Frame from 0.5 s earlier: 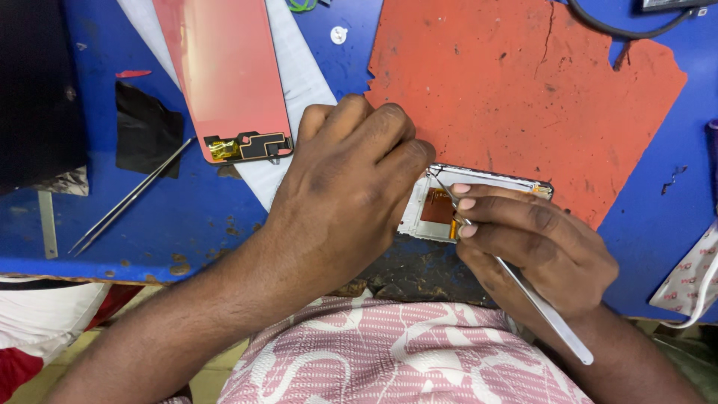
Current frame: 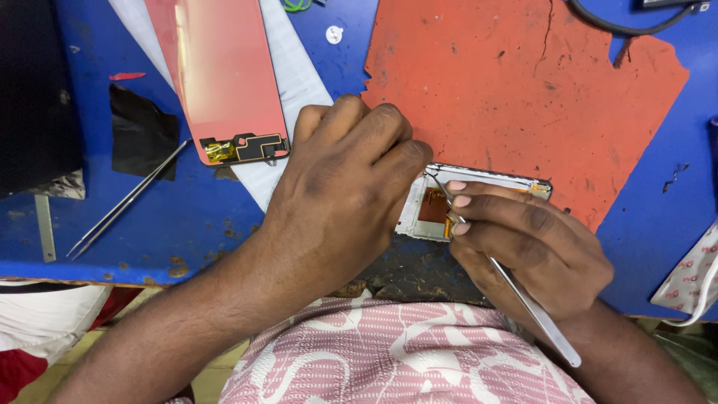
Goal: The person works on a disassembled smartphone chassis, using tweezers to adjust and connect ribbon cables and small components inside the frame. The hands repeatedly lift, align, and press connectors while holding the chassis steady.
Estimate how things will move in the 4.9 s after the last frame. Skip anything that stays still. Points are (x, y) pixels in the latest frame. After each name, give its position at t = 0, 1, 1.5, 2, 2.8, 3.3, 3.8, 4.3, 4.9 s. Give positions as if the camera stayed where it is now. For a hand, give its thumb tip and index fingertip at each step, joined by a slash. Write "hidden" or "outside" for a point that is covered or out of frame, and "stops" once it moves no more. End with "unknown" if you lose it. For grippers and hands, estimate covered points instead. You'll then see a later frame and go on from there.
metal tweezers: (505, 273) (483, 277) (481, 273) (505, 264) (511, 261) (510, 257) (512, 258) (543, 272) (594, 280)
left hand: (407, 175)/(421, 158) (395, 209)/(411, 187) (410, 209)/(410, 183) (411, 205)/(410, 182) (406, 214)/(408, 186) (403, 212)/(409, 188) (398, 210)/(409, 189) (391, 211)/(409, 190) (400, 209)/(403, 193)
right hand: (445, 229)/(467, 230) (440, 223)/(451, 224) (436, 219)/(450, 221) (447, 225)/(466, 221) (453, 218)/(477, 213) (450, 213)/(474, 209) (455, 211)/(477, 209) (482, 214)/(506, 225) (532, 223)/(546, 230)

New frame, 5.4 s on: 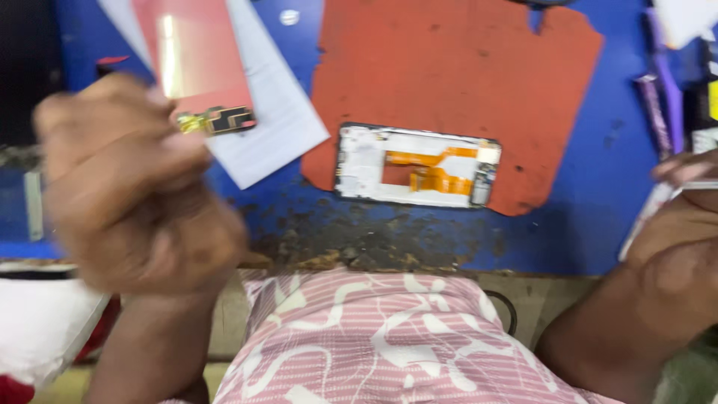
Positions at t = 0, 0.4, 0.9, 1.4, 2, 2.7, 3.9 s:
metal tweezers: (656, 204) (569, 163) (571, 153) stops
black and white glue tube: (707, 112) (707, 112) outside (488, 269) (491, 212) (483, 208) (499, 210)
left hand: (194, 132)/(196, 142) (263, 181)/(267, 180) (301, 191)/(309, 189) (374, 268)/(357, 242) (343, 231)/(327, 214) (353, 230)/(342, 211) (354, 227)/(340, 213)
right hand: (610, 167)/(622, 161) (607, 195)/(637, 178) outside (490, 287)/(533, 250) (479, 221)/(536, 208) (467, 212)/(523, 198) (487, 215)/(543, 200)

